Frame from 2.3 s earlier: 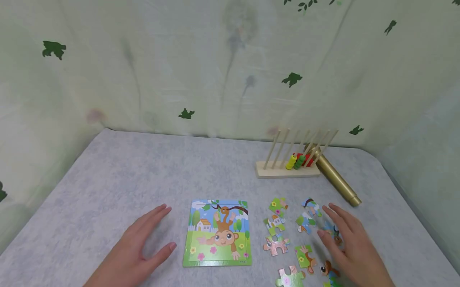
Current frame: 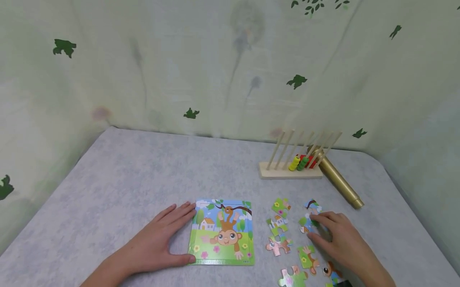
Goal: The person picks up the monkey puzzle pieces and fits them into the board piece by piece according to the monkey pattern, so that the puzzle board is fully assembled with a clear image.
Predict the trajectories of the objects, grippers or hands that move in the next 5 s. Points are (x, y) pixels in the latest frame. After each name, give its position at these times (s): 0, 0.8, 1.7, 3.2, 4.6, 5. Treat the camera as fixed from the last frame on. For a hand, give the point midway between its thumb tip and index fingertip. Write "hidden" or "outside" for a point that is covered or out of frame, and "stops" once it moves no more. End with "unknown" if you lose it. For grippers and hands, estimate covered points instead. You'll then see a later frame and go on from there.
puzzle piece with cloud and tree: (307, 223) (304, 223) (289, 206) (251, 192) (222, 208) (216, 212)
left hand: (189, 233) (192, 238) (196, 240) stops
right hand: (301, 227) (298, 225) (282, 208) (246, 192) (218, 210) (213, 213)

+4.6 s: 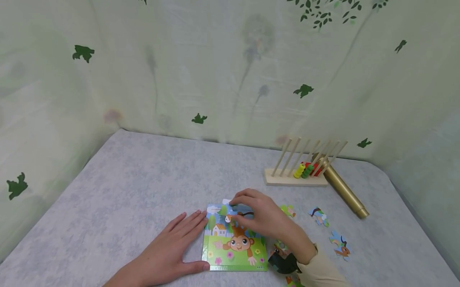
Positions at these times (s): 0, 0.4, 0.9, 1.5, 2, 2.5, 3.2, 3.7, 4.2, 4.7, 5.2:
puzzle piece with cloud and tree: (229, 211) (222, 215) (218, 216) stops
right hand: (224, 213) (219, 216) (216, 220) (214, 222) (213, 221) (213, 221) (214, 221) (217, 222) (219, 223) (225, 223) (233, 221)

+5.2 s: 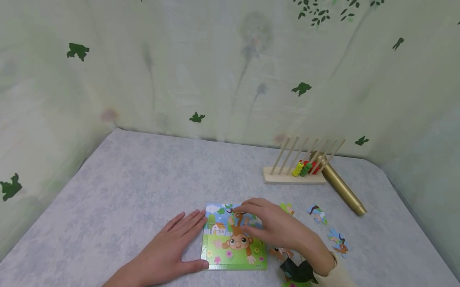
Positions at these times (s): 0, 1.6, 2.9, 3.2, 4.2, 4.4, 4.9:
right hand: (232, 220) (269, 226) (304, 226) (308, 227) (321, 234) (323, 233) (330, 231)

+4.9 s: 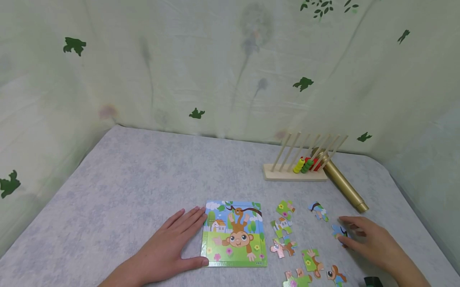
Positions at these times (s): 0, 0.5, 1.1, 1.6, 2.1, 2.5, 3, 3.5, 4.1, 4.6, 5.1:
puzzle piece with monkey legs on branch: (341, 233) (336, 229) (321, 225) (315, 227) (315, 226) (312, 225) (312, 222) (308, 216) (302, 214) (293, 210) (286, 207)
right hand: (331, 228) (325, 227) (311, 225) (312, 227) (312, 230) (309, 229) (309, 226) (306, 221) (299, 216) (289, 212) (281, 207)

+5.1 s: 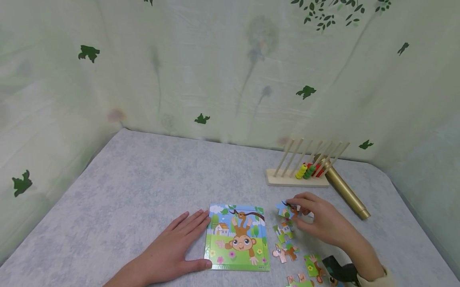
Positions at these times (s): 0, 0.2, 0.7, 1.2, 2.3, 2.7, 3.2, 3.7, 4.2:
puzzle piece with monkey legs on branch: (288, 211) (285, 209) (274, 205) (267, 207) (245, 211) (240, 214) (236, 216) stops
right hand: (283, 211) (280, 209) (271, 205) (263, 207) (246, 216) (240, 219) (237, 221) stops

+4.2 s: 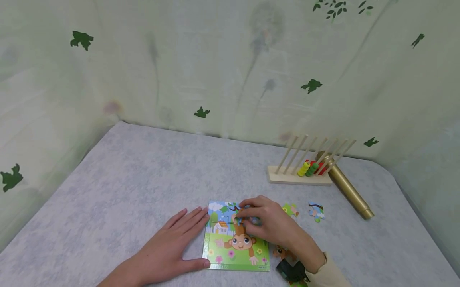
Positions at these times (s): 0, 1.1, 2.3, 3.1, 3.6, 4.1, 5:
right hand: (233, 221) (232, 221) (233, 221) (237, 222) (247, 222) (259, 219) (283, 208)

